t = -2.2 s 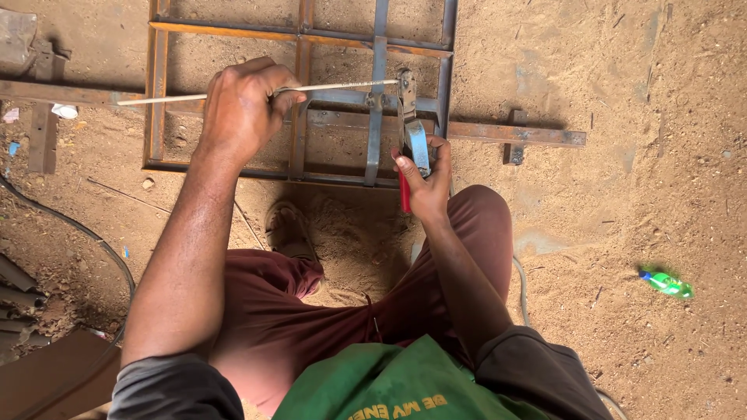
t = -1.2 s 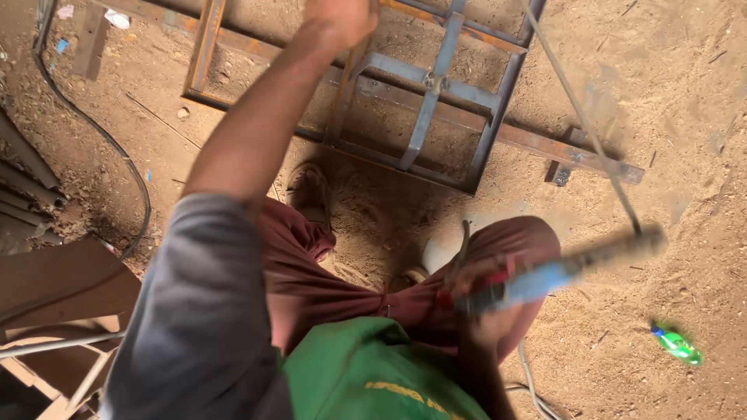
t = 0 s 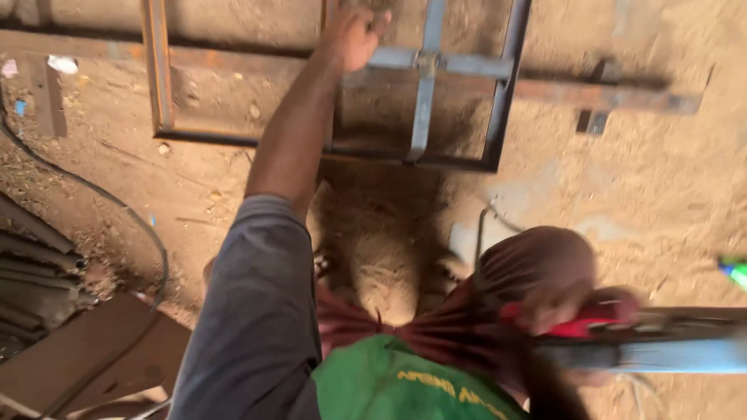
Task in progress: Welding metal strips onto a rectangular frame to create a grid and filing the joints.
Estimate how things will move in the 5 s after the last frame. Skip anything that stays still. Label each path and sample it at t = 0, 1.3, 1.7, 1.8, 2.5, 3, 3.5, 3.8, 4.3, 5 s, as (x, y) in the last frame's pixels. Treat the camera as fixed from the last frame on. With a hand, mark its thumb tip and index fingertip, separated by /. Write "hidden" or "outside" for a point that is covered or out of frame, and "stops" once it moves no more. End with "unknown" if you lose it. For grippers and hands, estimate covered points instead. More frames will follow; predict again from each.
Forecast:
red and blue electrode holder: (654, 344) (450, 274) (432, 249) (431, 237) (399, 200) (395, 197) stops
welding rod: hidden (441, 159) (412, 123) (410, 118) (383, 102) (377, 104) (377, 101) (374, 108) (375, 108) (369, 104)
left hand: (386, 16)/(371, 40) (395, 15)/(388, 20) (396, 17)/(362, 42) (396, 16)/(366, 41) (389, 9)/(358, 35) stops
right hand: (594, 376)/(613, 320) (455, 317)/(446, 303) (435, 278)/(420, 268) (433, 268)/(416, 266) (408, 224)/(388, 221) (404, 220)/(385, 210) (404, 221)/(384, 216) (400, 221)/(382, 215) (400, 220)/(382, 216) (396, 225)/(381, 223)

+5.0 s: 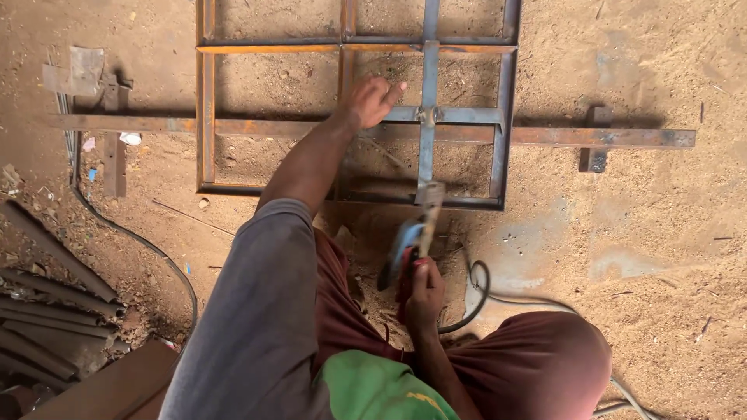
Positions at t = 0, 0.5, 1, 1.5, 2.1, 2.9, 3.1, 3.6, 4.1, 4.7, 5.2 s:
red and blue electrode holder: (417, 237) (409, 242) (414, 239) (416, 238) (392, 244) (409, 239) (407, 238) (411, 238) stops
left hand: (404, 84)/(377, 106) (398, 95)/(402, 90) (404, 84)/(376, 106) (403, 84)/(376, 104) (403, 85)/(375, 107) (402, 86)/(378, 106) stops
right hand: (420, 265)/(405, 264) (420, 270)/(405, 265) (421, 265)/(401, 266) (423, 264)/(402, 259) (370, 282)/(400, 262) (376, 275)/(398, 264) (374, 275)/(397, 266) (377, 275)/(399, 268) (380, 274)/(400, 267) (385, 273)/(402, 266) (386, 272)/(403, 265)

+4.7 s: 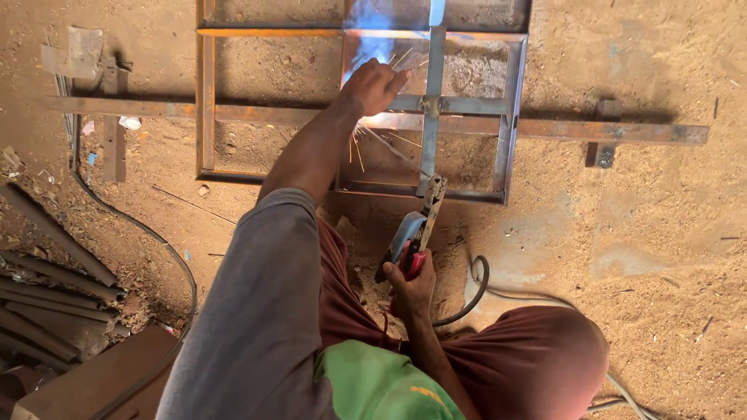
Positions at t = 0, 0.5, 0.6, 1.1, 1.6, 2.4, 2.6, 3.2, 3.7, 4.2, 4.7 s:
red and blue electrode holder: (418, 230) (419, 230) (419, 231) (419, 230) (419, 231) (419, 231) (419, 231) (419, 227) (416, 242) (434, 318) outside
welding rod: (394, 152) (395, 153) (396, 152) (397, 154) (395, 156) (394, 157) (394, 158) (396, 153) (402, 161) (404, 224) hidden
left hand: (408, 74)/(386, 88) (408, 77)/(387, 91) (408, 80)/(390, 89) (413, 71)/(394, 86) (410, 75)/(402, 77) (411, 74)/(402, 71) (411, 74)/(403, 72) (410, 71)/(401, 69) (410, 59)/(404, 43) (411, 55)/(400, 34) (395, 62)/(393, 56)
right hand: (387, 265)/(404, 258) (388, 264)/(405, 257) (388, 264)/(405, 258) (391, 259)/(406, 256) (390, 260)/(404, 260) (390, 261)/(403, 261) (391, 260)/(404, 260) (392, 258)/(404, 256) (380, 275)/(407, 263) (416, 368)/(453, 322) outside

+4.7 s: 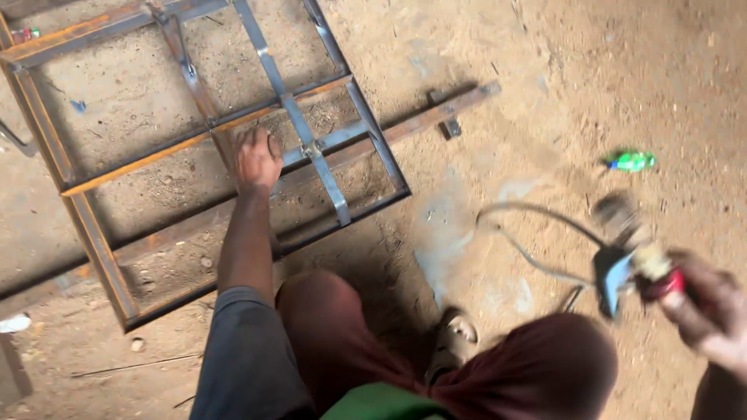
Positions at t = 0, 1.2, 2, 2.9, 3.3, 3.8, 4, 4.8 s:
red and blue electrode holder: (630, 259) (579, 237) (491, 256) (416, 243) (412, 241) stops
welding rod: hidden hidden (418, 201) (374, 185) (375, 181) stops
left hand: (272, 137)/(268, 134) (318, 185)/(318, 179) (378, 134)/(381, 134) (377, 131)/(378, 131) (377, 135)/(377, 134) (379, 135)/(378, 136) (376, 135)/(377, 135) (370, 133)/(375, 134)
right hand: (646, 295)/(634, 278) (589, 256)/(591, 250) (508, 263)/(506, 243) (438, 253)/(441, 235) (436, 254)/(438, 235) stops

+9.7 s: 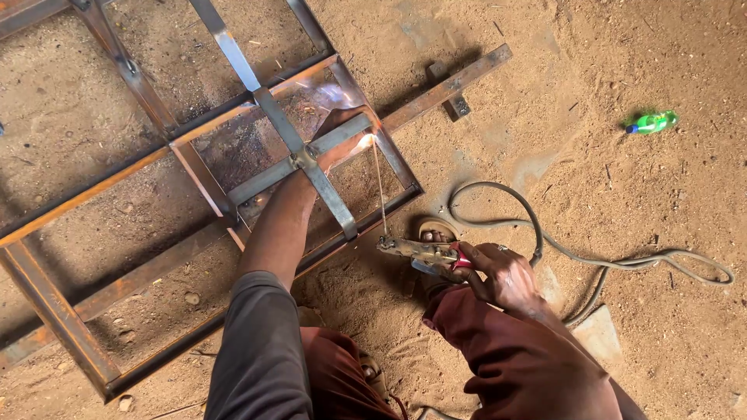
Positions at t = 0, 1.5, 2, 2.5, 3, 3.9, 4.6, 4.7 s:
red and blue electrode holder: (427, 254) (429, 252) (430, 253) (516, 218) (627, 171) (450, 25) (429, 40) (426, 43)
welding rod: (381, 190) (382, 187) (383, 190) (463, 119) (575, 20) (328, 21) (324, 59) (323, 65)
left hand: (374, 129)/(375, 127) (376, 128)/(375, 129) (375, 132)/(377, 130) (348, 152)/(344, 148) (306, 192)/(287, 200) (290, 126)/(279, 141) (248, 132)/(254, 143) (247, 132)/(255, 144)
right hand: (459, 270)/(457, 243) (462, 268)/(458, 241) (462, 267)/(457, 243) (493, 272)/(490, 255) (584, 211)/(599, 177) (469, 82)/(468, 24) (444, 76)/(427, 20) (443, 78)/(427, 24)

